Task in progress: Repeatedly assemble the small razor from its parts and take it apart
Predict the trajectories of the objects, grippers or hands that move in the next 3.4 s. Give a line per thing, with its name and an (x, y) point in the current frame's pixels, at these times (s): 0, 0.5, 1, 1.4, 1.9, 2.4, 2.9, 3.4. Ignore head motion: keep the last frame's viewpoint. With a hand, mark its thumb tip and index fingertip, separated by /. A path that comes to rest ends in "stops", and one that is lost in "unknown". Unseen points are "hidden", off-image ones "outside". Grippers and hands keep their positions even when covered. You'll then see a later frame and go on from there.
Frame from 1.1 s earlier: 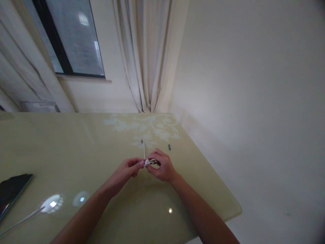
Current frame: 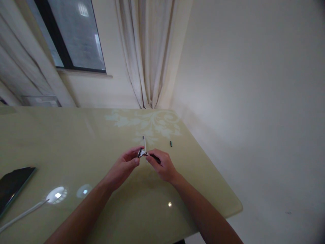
black and silver razor handle: (151, 156) (151, 156) (151, 158) (151, 159) (152, 157) (151, 156) (150, 156) (182, 138)
small dark razor cartridge: (139, 153) (139, 154) (140, 156) (139, 157) (139, 155) (139, 153) (139, 151) (176, 133)
left hand: (141, 159)/(143, 148) (142, 160)/(143, 148) (142, 162)/(142, 150) (142, 163)/(142, 151) (142, 161)/(142, 149) (142, 159)/(142, 150) (140, 154)/(140, 149) (141, 153)/(141, 157)
right hand: (146, 157)/(144, 157) (146, 159)/(143, 158) (145, 160)/(142, 161) (145, 161)/(143, 163) (146, 159)/(144, 160) (146, 157)/(143, 159) (145, 157)/(144, 157) (177, 138)/(178, 138)

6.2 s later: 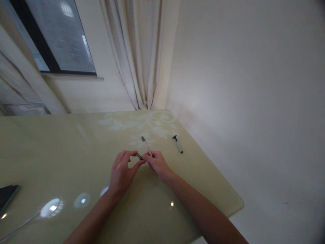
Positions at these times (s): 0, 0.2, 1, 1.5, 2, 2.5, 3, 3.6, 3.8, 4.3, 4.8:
small dark razor cartridge: (139, 156) (143, 157) (141, 158) (131, 154) (129, 151) (130, 153) (131, 152) (131, 153) (131, 153) (132, 151) (133, 148)
white toothbrush with dark bristles: (148, 148) (152, 146) (148, 148) (140, 155) (141, 156) (142, 156) (142, 157) (143, 151) (142, 151) (143, 152) (142, 149)
left hand: (143, 159)/(137, 153) (143, 160)/(141, 155) (145, 162)/(145, 154) (133, 156)/(132, 148) (131, 155)/(130, 147) (133, 156)/(132, 148) (134, 156)/(133, 148) (134, 156)/(133, 148) (134, 155)/(134, 148) (134, 154)/(134, 147) (134, 151)/(134, 144)
right hand: (142, 155)/(143, 161) (147, 154)/(147, 159) (140, 158)/(141, 160) (142, 157)/(139, 156) (143, 156)/(140, 156) (144, 156)/(142, 158) (144, 157)/(142, 159) (145, 153)/(143, 157) (144, 153)/(143, 156) (144, 152)/(144, 153) (143, 149)/(144, 151)

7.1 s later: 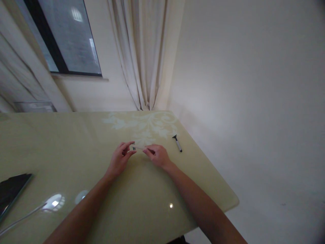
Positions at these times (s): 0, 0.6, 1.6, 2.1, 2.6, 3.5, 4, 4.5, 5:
small dark razor cartridge: (134, 148) (134, 147) (132, 146) (134, 147) (134, 147) (133, 146) (134, 146) (165, 143) (165, 143)
white toothbrush with dark bristles: (144, 148) (144, 146) (143, 149) (143, 148) (143, 149) (145, 147) (152, 141) (180, 133) (187, 139)
left hand: (135, 150)/(135, 142) (135, 150)/(135, 143) (134, 148)/(133, 142) (135, 149)/(134, 142) (135, 150)/(134, 143) (135, 149)/(134, 142) (135, 149)/(133, 143) (165, 146)/(164, 141) (165, 146)/(164, 141)
right hand: (144, 148)/(144, 150) (145, 148)/(146, 150) (144, 150)/(146, 153) (144, 149)/(145, 153) (143, 149)/(145, 153) (144, 149)/(146, 153) (150, 142)/(153, 149) (179, 134)/(175, 136) (185, 140)/(184, 141)

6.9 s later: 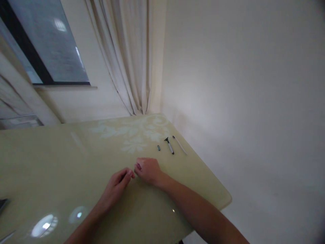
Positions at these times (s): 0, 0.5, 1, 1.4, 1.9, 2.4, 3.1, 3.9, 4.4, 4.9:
black and silver razor handle: (170, 146) (170, 146) (170, 145) (169, 145) (127, 156) (111, 158) (111, 161) (110, 160) (114, 157) (144, 150)
small dark razor cartridge: (166, 139) (166, 139) (166, 139) (166, 139) (122, 150) (109, 151) (108, 151) (108, 151) (111, 145) (138, 142)
small dark razor cartridge: (159, 148) (159, 148) (158, 147) (134, 152) (99, 163) (96, 162) (95, 164) (93, 165) stops
white toothbrush with dark bristles: (179, 144) (179, 144) (179, 144) (179, 144) (179, 144) (179, 144) (178, 144) (124, 155) (125, 158) (125, 158)
left hand: (133, 171)/(132, 180) (136, 158)/(131, 170) (161, 150)/(158, 145) (134, 154)/(134, 150) (101, 164)/(100, 161) (97, 163)/(97, 160) (111, 157)/(108, 164) (115, 161)/(112, 166) (118, 161)/(115, 168) (138, 154)/(135, 149)
right hand: (135, 167)/(138, 168) (148, 150)/(150, 156) (170, 142)/(173, 144) (170, 144)/(170, 146) (128, 157)/(129, 159) (111, 159)/(113, 157) (180, 143)/(178, 142) (126, 154)/(129, 150) (139, 155)/(139, 159) (139, 150)/(141, 154)

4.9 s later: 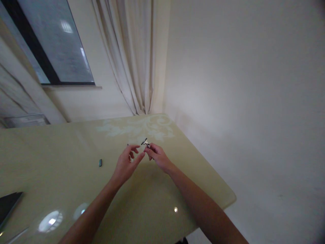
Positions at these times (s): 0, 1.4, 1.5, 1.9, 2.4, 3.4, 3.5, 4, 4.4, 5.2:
black and silver razor handle: (150, 149) (153, 152) (157, 148) (170, 142) (172, 141) (162, 146) (161, 148) (159, 149) (163, 147) (166, 146)
small dark razor cartridge: (144, 141) (143, 149) (142, 145) (158, 146) (159, 147) hidden hidden hidden hidden (161, 147)
small dark razor cartridge: (101, 163) (101, 163) (101, 163) (101, 163) (101, 163) (101, 163) (101, 163) (101, 163) (103, 161) (108, 159)
left hand: (143, 153)/(140, 148) (144, 152)/(146, 144) (144, 150)/(145, 142) (158, 151)/(158, 144) (160, 151)/(157, 144) (128, 166)/(130, 160) (135, 170)/(138, 162) (130, 168)/(137, 167) (115, 162)/(117, 158) (109, 160)/(107, 158)
right hand: (145, 149)/(146, 153) (151, 147)/(151, 157) (156, 141)/(152, 151) (170, 133)/(164, 140) (172, 132)/(166, 139) (160, 137)/(156, 144) (158, 139)/(155, 145) (155, 141)/(153, 147) (160, 139)/(157, 145) (161, 139)/(159, 143)

